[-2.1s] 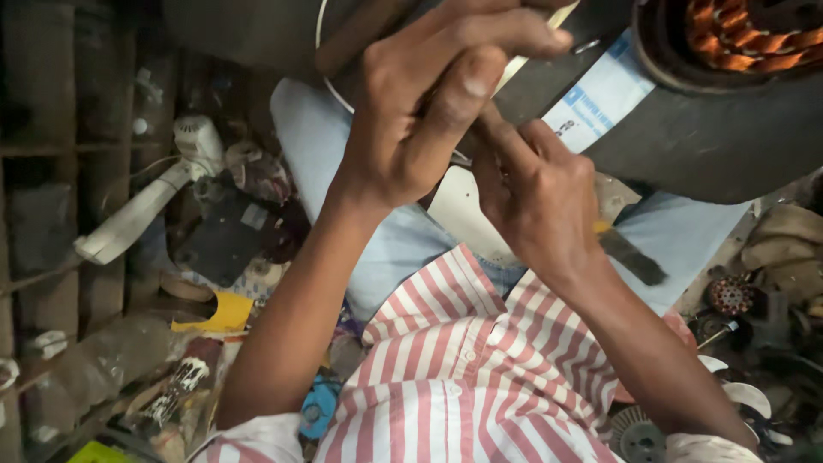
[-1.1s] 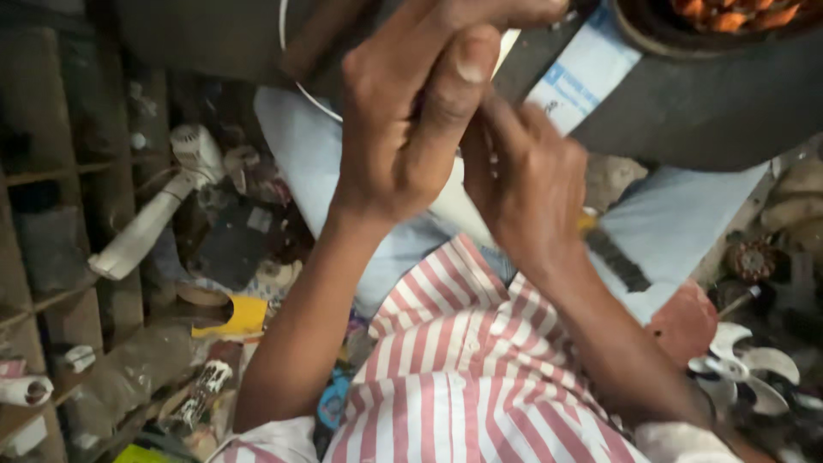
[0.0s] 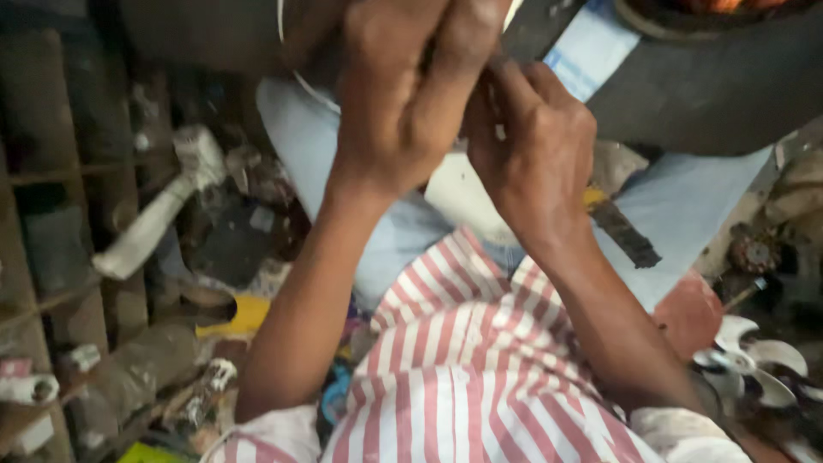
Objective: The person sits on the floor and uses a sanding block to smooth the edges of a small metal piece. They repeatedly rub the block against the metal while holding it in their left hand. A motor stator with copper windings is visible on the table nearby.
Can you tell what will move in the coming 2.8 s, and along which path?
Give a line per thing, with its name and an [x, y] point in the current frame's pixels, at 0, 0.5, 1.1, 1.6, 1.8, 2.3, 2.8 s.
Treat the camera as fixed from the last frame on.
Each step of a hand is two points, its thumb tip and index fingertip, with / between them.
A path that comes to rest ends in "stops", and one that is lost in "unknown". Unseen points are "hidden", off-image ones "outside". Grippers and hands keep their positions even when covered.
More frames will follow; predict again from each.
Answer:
dark sanding block: [495, 105] [489, 132] [497, 120] [496, 130] [498, 145] [496, 130] [496, 110]
left hand: [475, 28]/[484, 38] [479, 9]/[456, 54] [506, 24]/[471, 68] outside/[487, 36] outside/[470, 24] outside/[492, 12] unknown
right hand: [473, 119]/[481, 102] [478, 120]/[476, 91] [476, 122]/[485, 108] [482, 106]/[487, 90] [481, 106]/[485, 77] [483, 105]/[488, 92] [483, 107]/[490, 83]

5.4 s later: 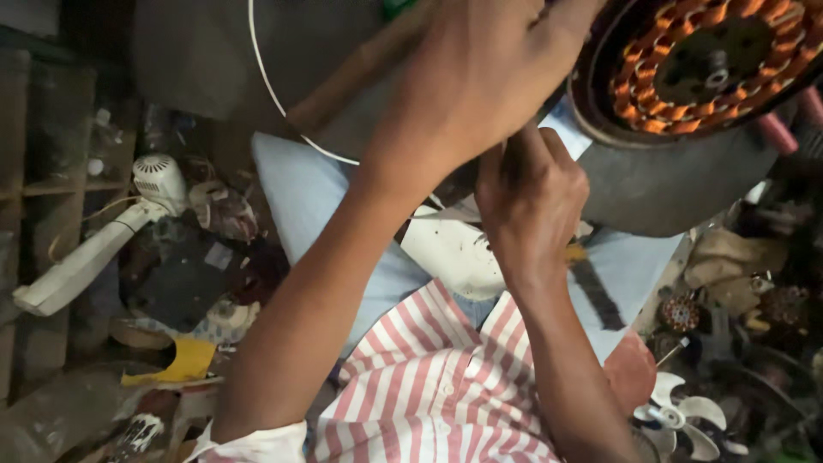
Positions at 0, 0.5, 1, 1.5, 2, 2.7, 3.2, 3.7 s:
metal ring: hidden hidden hidden hidden [434, 85] [481, 142] hidden hidden
dark sanding block: [509, 157] [506, 152] [509, 158] [520, 154] [526, 181] [508, 179] [490, 190] [488, 181]
left hand: outside outside outside outside [453, 120]/[451, 66] [500, 142]/[530, 119] [513, 89]/[549, 65] [511, 81]/[505, 90]
right hand: [497, 124]/[505, 110] [492, 136]/[503, 120] [487, 140]/[501, 125] [493, 130]/[508, 112] [511, 181]/[528, 148] [483, 161]/[495, 158] [465, 148]/[478, 131] [476, 159]/[487, 131]

